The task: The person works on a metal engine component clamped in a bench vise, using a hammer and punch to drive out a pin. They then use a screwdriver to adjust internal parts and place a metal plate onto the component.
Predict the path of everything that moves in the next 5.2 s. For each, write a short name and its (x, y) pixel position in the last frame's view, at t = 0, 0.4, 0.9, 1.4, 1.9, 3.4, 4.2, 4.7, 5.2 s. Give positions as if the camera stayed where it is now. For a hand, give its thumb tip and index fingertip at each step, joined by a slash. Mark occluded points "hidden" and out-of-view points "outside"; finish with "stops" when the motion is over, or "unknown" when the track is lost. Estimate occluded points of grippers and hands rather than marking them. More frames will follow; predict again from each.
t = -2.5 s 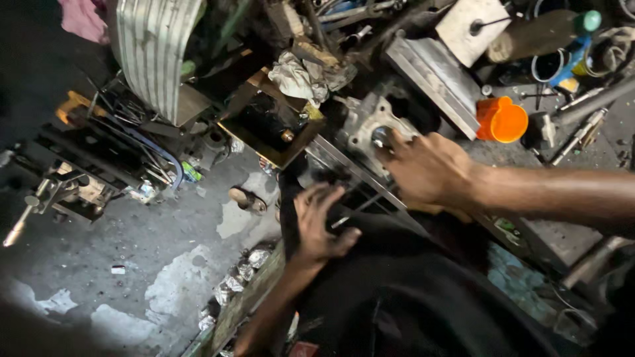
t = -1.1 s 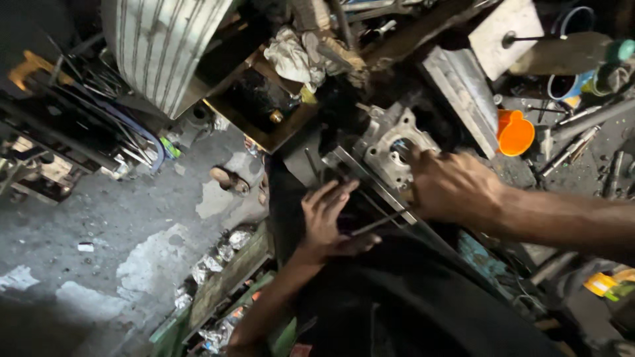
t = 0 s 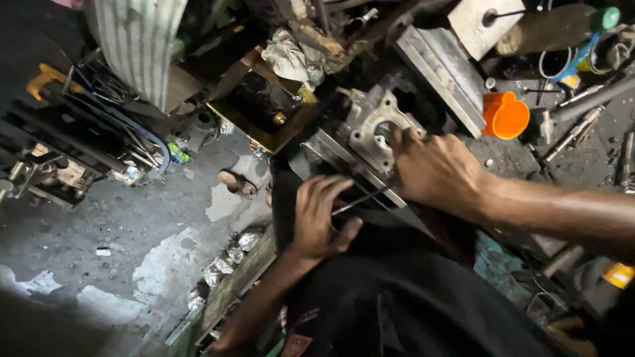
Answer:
T-handle metal cutter tool: (397, 159) (413, 159) (413, 154) (410, 174) (414, 182) hidden hidden hidden hidden
left hand: (361, 213)/(348, 178) (481, 114)/(474, 37) (422, 166)/(393, 161) (386, 231)/(343, 176) (474, 153)/(481, 132) (341, 126)/(322, 113) (358, 136)/(337, 134) (394, 177)/(394, 135) (370, 133)/(369, 126)
right hand: (403, 168)/(408, 135) (414, 162)/(415, 169) (485, 162)/(496, 125) (415, 192)/(431, 161) (438, 165)/(421, 172) unknown

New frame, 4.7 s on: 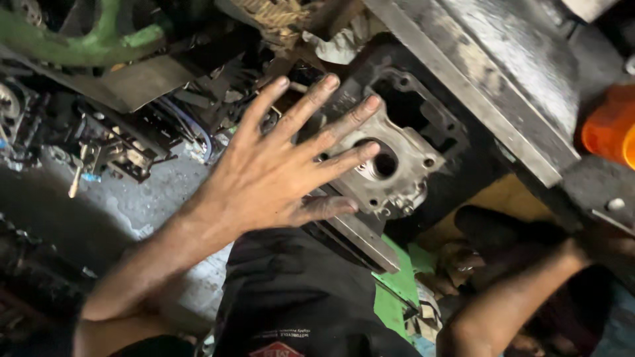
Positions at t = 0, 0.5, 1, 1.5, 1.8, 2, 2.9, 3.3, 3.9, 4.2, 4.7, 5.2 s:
T-handle metal cutter tool: hidden hidden outside (467, 341) (357, 244) (354, 248) (374, 215) (367, 216) (355, 196) (367, 181) (384, 221) (336, 198)
left hand: (350, 211)/(368, 145) (243, 160)/(250, 146) (268, 179)/(267, 167) (175, 149)/(173, 131) (231, 148)/(221, 136) (238, 147)/(224, 135) (244, 160)/(234, 144) (241, 153)/(227, 140) (335, 262)/(344, 256) (326, 268)/(298, 227) outside (338, 260)/(332, 261)

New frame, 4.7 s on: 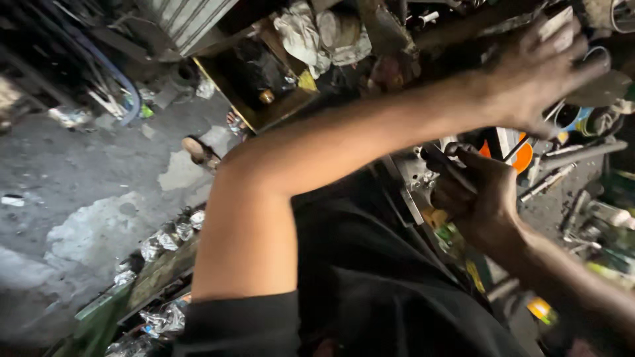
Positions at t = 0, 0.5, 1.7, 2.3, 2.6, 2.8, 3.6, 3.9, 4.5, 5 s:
T-handle metal cutter tool: (452, 171) (423, 158) (421, 161) (439, 176) (455, 182) (431, 175) (442, 182) (445, 184) (421, 174) (444, 176)
left hand: (555, 144)/(603, 48) (409, 202)/(387, 210) (414, 195)/(394, 190) (428, 218)/(417, 147) (537, 152)/(556, 105) (513, 157)/(488, 117) (492, 166)/(497, 99) (547, 155)/(569, 101) (379, 236)/(365, 201) (551, 139)/(568, 73)
right hand: (452, 155)/(450, 151) (470, 165)/(473, 128) (483, 172)/(491, 143) (437, 202)/(441, 171) (451, 168)/(424, 164) (470, 178)/(457, 158) (433, 183)/(430, 185) (445, 195)/(440, 173) (430, 188)/(433, 146) (437, 187)/(427, 170)

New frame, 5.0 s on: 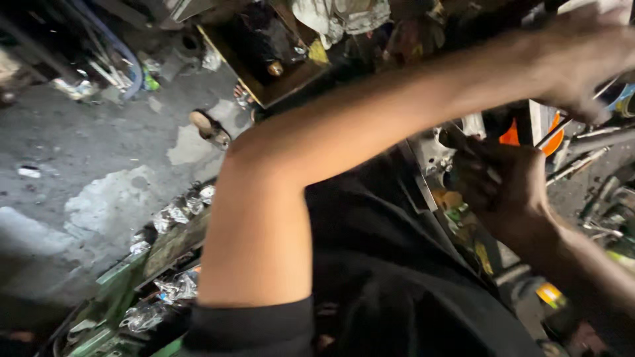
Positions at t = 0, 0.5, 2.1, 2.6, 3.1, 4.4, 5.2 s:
T-handle metal cutter tool: (472, 152) (452, 142) (573, 226) hidden hidden hidden hidden
dark rag: hidden hidden (520, 215) (520, 215) (520, 215) (531, 186) (446, 119)
left hand: (611, 117)/outside (412, 201)/(394, 195) (398, 87)/(402, 82) (373, 87)/(370, 75) (372, 86)/(362, 70) (377, 81)/(381, 70) (397, 81)/(396, 64)
right hand: (463, 163)/(453, 144) (496, 168)/(499, 125) (567, 216)/(569, 207) unknown

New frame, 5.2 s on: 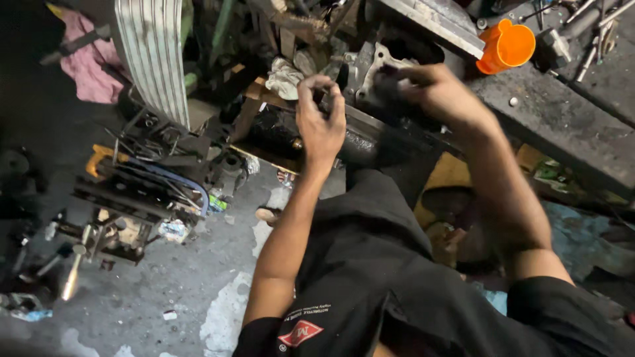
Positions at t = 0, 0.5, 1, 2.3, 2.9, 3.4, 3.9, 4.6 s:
dark rag: (395, 89) (402, 111) outside (616, 30) stops
engine valve: (540, 20) (540, 20) (540, 20) (400, 79) (385, 105) (378, 98) (376, 95) (380, 100)
left hand: (336, 92)/(327, 84) (316, 101)/(317, 83) (332, 228)/(328, 229) (312, 96)/(312, 90) (319, 96)/(318, 83) (319, 95)/(323, 86) (314, 84)/(307, 59) (329, 103)/(312, 77)
right hand: (400, 95)/(395, 86) (416, 105)/(419, 106) outside (389, 81)/(405, 86) (386, 122)/(392, 115) (375, 120)/(381, 106) (381, 122)/(376, 98) (386, 124)/(383, 103)

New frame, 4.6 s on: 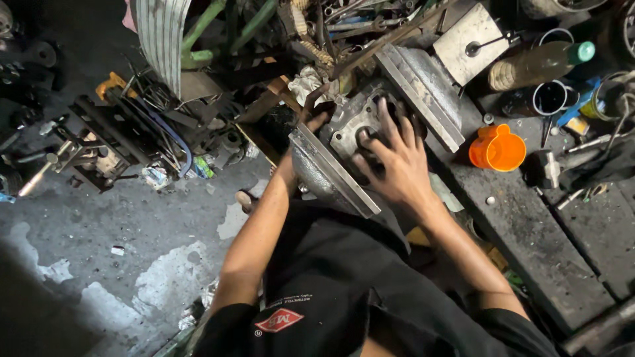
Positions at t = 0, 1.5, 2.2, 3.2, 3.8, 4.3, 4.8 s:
engine valve: (365, 137) (364, 144) (363, 144) (360, 145) (357, 142) (359, 131) (365, 123)
left hand: (326, 121)/(323, 93) (299, 127)/(316, 117) (304, 125)/(319, 113) (309, 121)/(320, 111) (308, 119)/(318, 105) (314, 99)/(323, 98) (315, 91)/(324, 87)
right hand: (361, 160)/(367, 141) (368, 163)/(367, 149) (367, 161)/(367, 147) (362, 163)/(368, 147) (354, 161)/(361, 147) (354, 154)/(362, 134) (359, 144)/(366, 132)

